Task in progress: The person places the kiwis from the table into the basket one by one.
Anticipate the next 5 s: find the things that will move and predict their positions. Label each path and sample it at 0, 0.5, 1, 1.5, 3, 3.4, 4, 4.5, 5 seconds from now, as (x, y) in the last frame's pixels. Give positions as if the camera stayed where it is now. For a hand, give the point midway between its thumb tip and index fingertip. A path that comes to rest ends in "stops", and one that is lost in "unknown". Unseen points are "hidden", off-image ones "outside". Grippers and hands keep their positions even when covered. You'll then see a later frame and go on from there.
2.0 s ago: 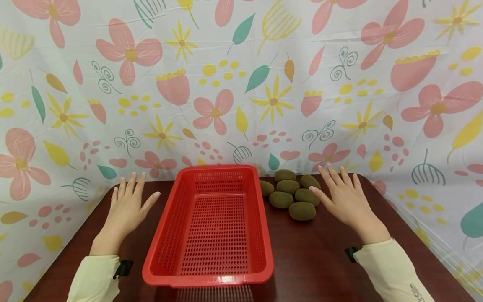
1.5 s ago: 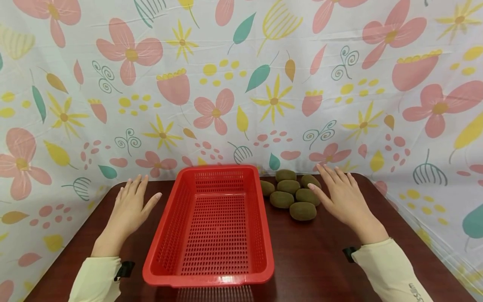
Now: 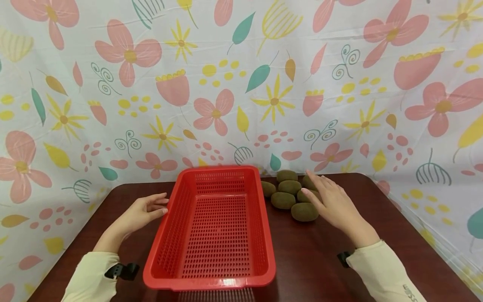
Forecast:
brown kiwi: (305, 212) (305, 212) (305, 212) (305, 212) (303, 212) (302, 213) (301, 213) (299, 208) (292, 202)
right hand: (313, 182) (312, 184) (312, 183) (311, 187) (306, 210) (308, 212) (307, 212) (305, 206) (299, 201)

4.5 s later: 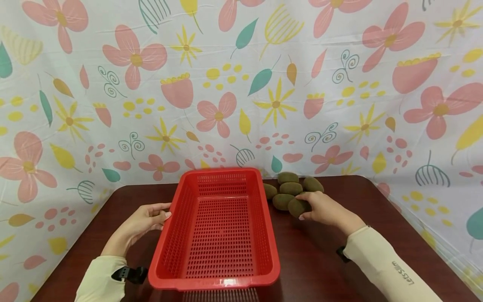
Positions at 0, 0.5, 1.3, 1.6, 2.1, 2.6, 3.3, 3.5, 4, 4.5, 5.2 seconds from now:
brown kiwi: (300, 209) (293, 203) (275, 184) (265, 175) (233, 176) (204, 192) (193, 231) (193, 240) (192, 257) (194, 263) (193, 267)
right hand: (306, 207) (300, 202) (282, 182) (271, 174) (238, 174) (209, 192) (197, 234) (201, 242) (199, 255) (199, 262) (201, 261)

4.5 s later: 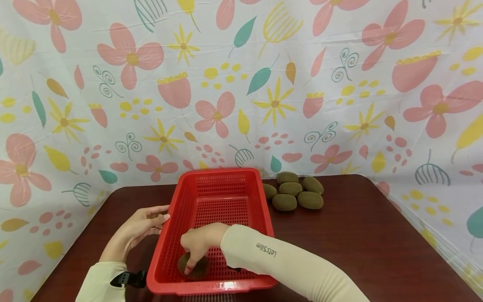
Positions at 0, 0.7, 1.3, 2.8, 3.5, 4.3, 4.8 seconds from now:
right hand: (198, 264) (200, 264) (204, 249) (274, 179) (286, 191) (287, 202) (289, 202)

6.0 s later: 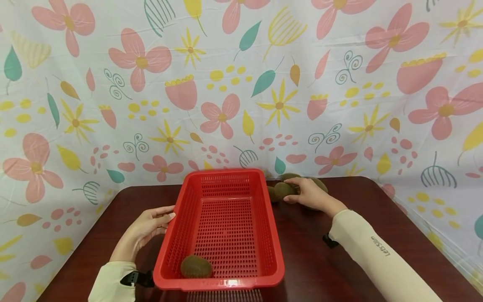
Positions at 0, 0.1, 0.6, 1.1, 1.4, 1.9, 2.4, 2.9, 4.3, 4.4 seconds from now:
brown kiwi: (285, 192) (285, 191) (282, 182) (271, 173) (259, 167) (236, 168) (213, 185) (200, 209) (202, 244) (202, 244)
right hand: (292, 190) (292, 189) (289, 180) (276, 170) (264, 166) (240, 167) (217, 186) (203, 211) (204, 245) (204, 244)

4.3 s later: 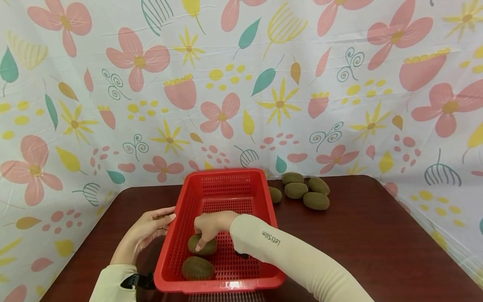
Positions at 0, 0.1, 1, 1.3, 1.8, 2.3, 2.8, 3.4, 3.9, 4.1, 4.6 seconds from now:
right hand: (205, 246) (205, 245) (205, 237) (208, 224) (223, 191) (268, 175) (303, 181) (319, 190) (321, 195) (320, 197) (319, 203)

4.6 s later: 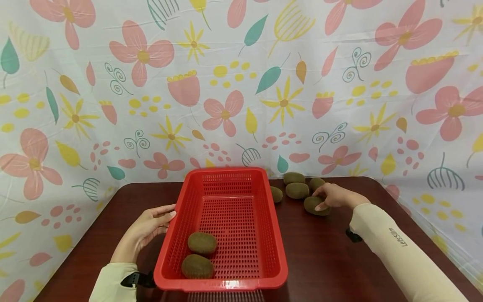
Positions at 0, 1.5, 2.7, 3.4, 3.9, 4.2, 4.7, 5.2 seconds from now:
brown kiwi: (317, 206) (296, 182) (267, 171) (235, 169) (214, 181) (207, 190) (201, 209) (204, 219)
right hand: (321, 204) (302, 181) (271, 169) (239, 168) (218, 181) (211, 190) (206, 210) (210, 222)

